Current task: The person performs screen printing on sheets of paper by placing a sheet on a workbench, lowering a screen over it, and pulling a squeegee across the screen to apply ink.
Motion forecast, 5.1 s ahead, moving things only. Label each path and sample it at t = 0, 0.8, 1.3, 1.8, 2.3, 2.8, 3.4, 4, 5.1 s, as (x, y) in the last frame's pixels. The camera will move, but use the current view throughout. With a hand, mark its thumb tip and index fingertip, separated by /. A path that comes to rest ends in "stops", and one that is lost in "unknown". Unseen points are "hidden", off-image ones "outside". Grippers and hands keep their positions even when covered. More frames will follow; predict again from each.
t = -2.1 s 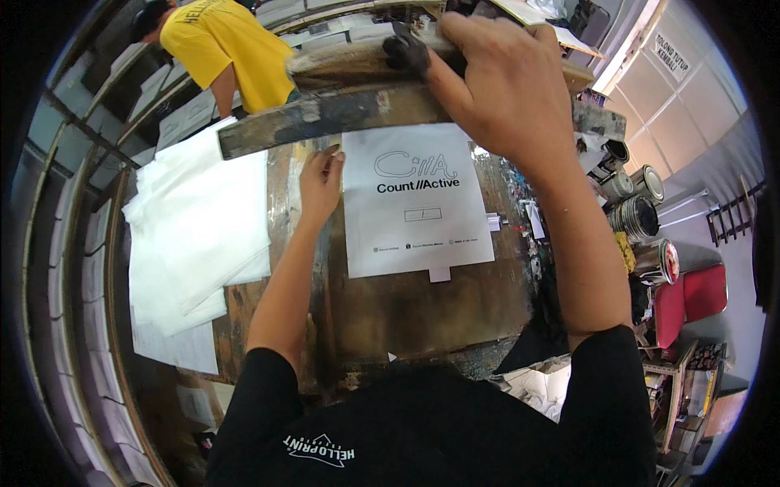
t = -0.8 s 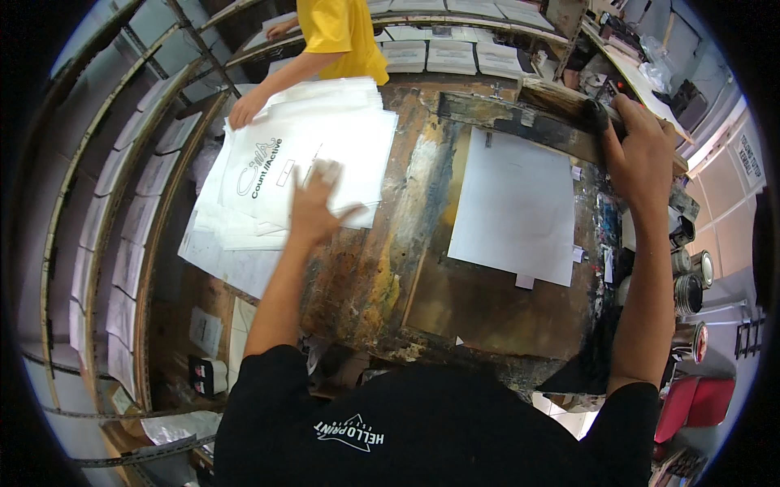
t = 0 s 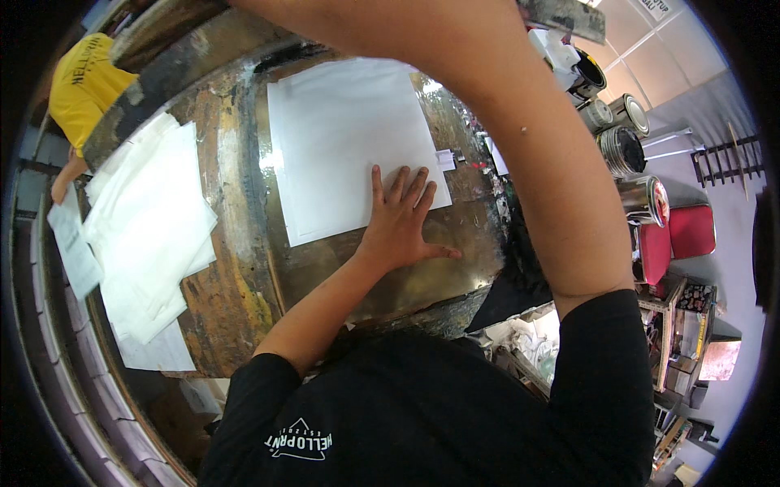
wooden screen printing frame: (207, 58) (316, 125) (346, 146) (351, 149) (355, 149) (338, 153) (213, 76) (230, 74) (245, 74)
wooden squeegee: (183, 18) (347, 114) (339, 48) (343, 76) (373, 188) (375, 208) (336, 123) outside (276, 5)
white sheet: (353, 152) (351, 226) hidden hidden hidden hidden (348, 150) (224, 211) (100, 319)
left hand: (455, 256)/(428, 182) (253, 236)/(196, 195) (321, 287)/(261, 242) (319, 288)/(267, 246) (316, 279)/(267, 243) (292, 263)/(239, 228) (279, 92)/(273, 85) (182, 224)/(184, 222) (405, 259)/(373, 186)
right hand: outside (372, 127)/(356, 78) (352, 51)/(338, 34) (358, 82)/(343, 61) (387, 190)/(376, 178) (365, 224)/(373, 190) outside outside (265, 0)/(349, 6)

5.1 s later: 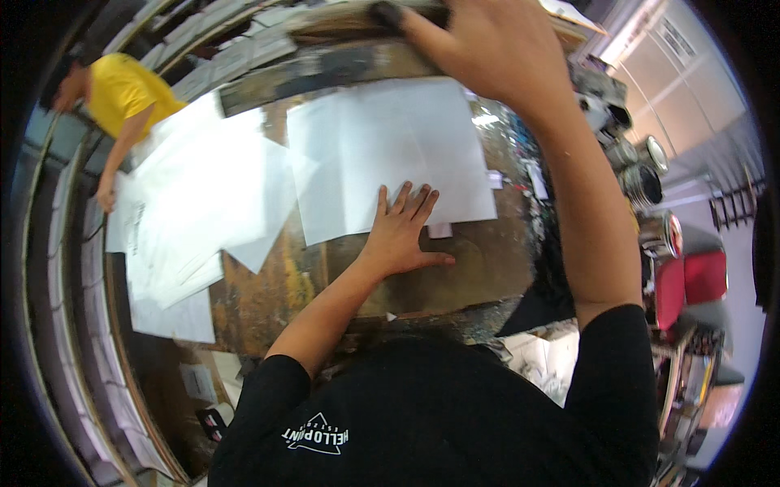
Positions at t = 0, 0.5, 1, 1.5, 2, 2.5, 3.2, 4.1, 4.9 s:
wooden screen printing frame: (372, 63) (377, 43) (375, 70) (414, 154) (410, 158) (416, 153) (384, 71) (362, 54) (365, 65)
wooden squeegee: (408, 19) (361, 9) (420, 28) (432, 199) (418, 130) (412, 103) (420, 23) outside (416, 23)
white sheet: (366, 164) (414, 158) (419, 159) hidden hidden hidden (413, 153) (265, 208) (189, 225)
left hand: (448, 264)/(427, 194) (487, 280)/(483, 210) (478, 244)/(459, 176) (368, 266)/(317, 226) (369, 283)/(318, 234) (367, 277)/(312, 226) (321, 119)/(315, 113) (202, 233)/(203, 232) (425, 234)/(386, 175)
right hand: (406, 13)/(457, 36) outside/(468, 33) outside/(447, 28) (450, 209)/(440, 178) (433, 139)/(422, 114) (430, 113)/(415, 83) (415, 13)/outside (435, 1)/outside outside/(460, 18)

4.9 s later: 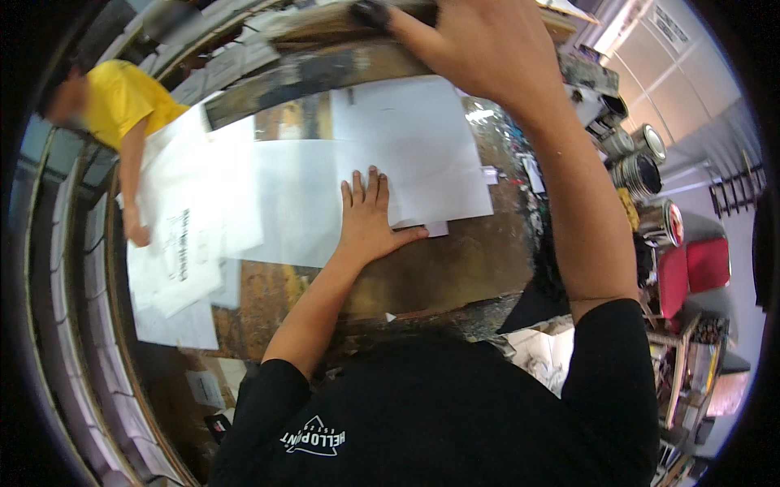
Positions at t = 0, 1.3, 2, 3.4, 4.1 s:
wooden screen printing frame: (347, 68) (360, 49) (363, 40) (404, 155) (405, 158)
wooden squeegee: (396, 22) (399, 6) hidden (399, 76) (417, 161)
white sheet: (305, 201) (405, 150) (408, 156) hidden hidden
left hand: (422, 233)/(380, 176) (427, 233)/(423, 171) (467, 269)/(461, 201) (371, 284)/(312, 236) (365, 274)/(317, 234)
right hand: outside/(441, 14) outside/(433, 8) outside/(455, 17) (412, 83)/(400, 65) (429, 167)/(419, 150)

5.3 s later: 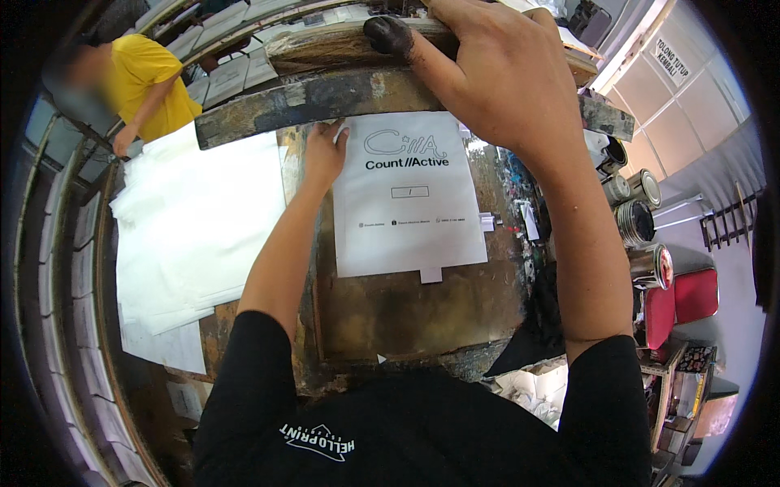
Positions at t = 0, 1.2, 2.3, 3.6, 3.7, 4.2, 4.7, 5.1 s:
wooden screen printing frame: (372, 95) (368, 117) (375, 105) (409, 199) (408, 198) (404, 198) (406, 196) (330, 112)
wooden squeegee: (408, 44) (418, 70) (352, 64) (419, 228) (413, 200) (399, 119) (426, 234) hidden
white sheet: (408, 195) (123, 191) (123, 191) (123, 191) (123, 191) hidden hidden hidden
left hand: (344, 131)/(338, 123) (264, 254)/(255, 250) (476, 304)/(458, 243) (359, 318)/(311, 274) (359, 321)/(310, 275) (361, 321)/(307, 268) (339, 275)/(282, 233) (332, 140)/(322, 135)
right hand: (407, 44)/(445, 27) (427, 77)/(447, 41) (403, 37)/(466, 96) (435, 224)/(425, 218) (430, 199)/(419, 189) (413, 128)/(402, 104) (437, 241)/(439, 209) (386, 25)/(453, 71)

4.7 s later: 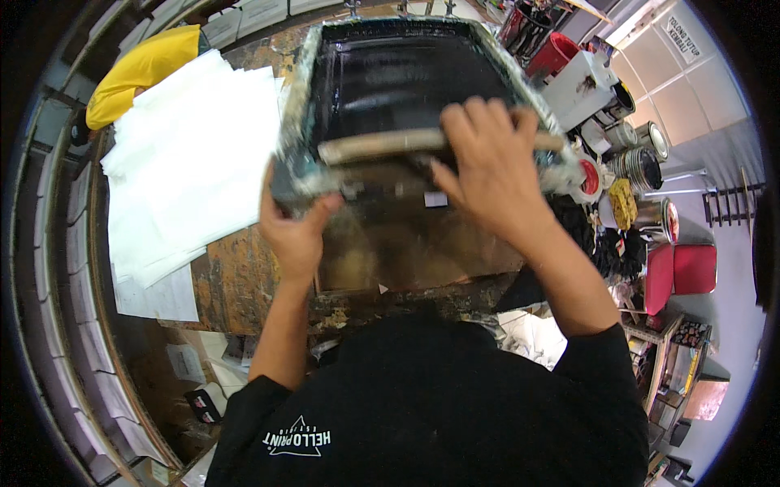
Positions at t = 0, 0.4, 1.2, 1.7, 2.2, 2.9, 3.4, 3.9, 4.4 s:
wooden screen printing frame: (412, 103) (336, 4) (353, 2) (362, 16) outside outside (405, 84) (410, 122) (407, 129)
wooden squeegee: (433, 144) hidden hidden outside hidden hidden (424, 47) (405, 39) (405, 68)
white sheet: hidden (411, 126) (269, 157) (174, 214) stops
white sheet: hidden hidden hidden hidden (275, 137) (409, 124) (422, 162) stops
left hand: (338, 188)/(277, 151) (332, 67)/(321, 64) (184, 207)/(188, 207) (267, 189)/(255, 173) (360, 220)/(322, 166) (483, 233)/(471, 164) (337, 156)/(297, 113) (362, 249)/(302, 197) (357, 250)/(306, 202)
right hand: (444, 153)/(448, 116) outside outside outside outside outside (433, 63)/(437, 23) (419, 48)/(408, 28) (417, 78)/(408, 56)

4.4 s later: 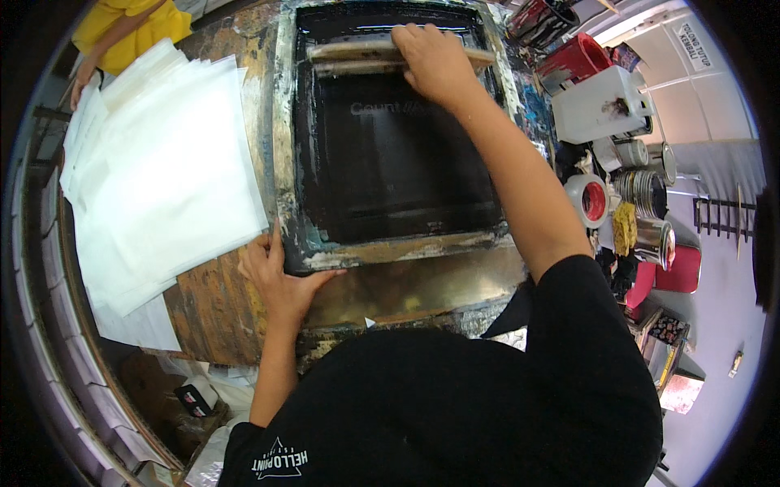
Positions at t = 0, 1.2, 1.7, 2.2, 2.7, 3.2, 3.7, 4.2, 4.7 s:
wooden screen printing frame: (396, 131) (366, 16) outside (352, 17) (329, 11) (443, 22) outside (408, 132) (399, 131)
wooden squeegee: (397, 55) outside outside outside outside outside (430, 129) (431, 165) (407, 111)
white sheet: (422, 208) (422, 208) (394, 128) (223, 201) (59, 128) stops
white sheet: hidden hidden hidden hidden (232, 163) (401, 132) (407, 131) hidden hidden
left hand: (339, 273)/(279, 222) (269, 57)/(268, 58) (314, 43)/(306, 41) (139, 243)/(144, 245) (312, 252)/(267, 186) (475, 256)/(461, 177) (475, 247)/(464, 169) (330, 256)/(272, 208) (336, 274)/(277, 220)
right hand: (411, 66)/(402, 40) outside/(554, 24) outside outside outside/(543, 3) outside/(597, 60) outside/(588, 25) (452, 178)/(444, 138) (427, 118)/(415, 93)

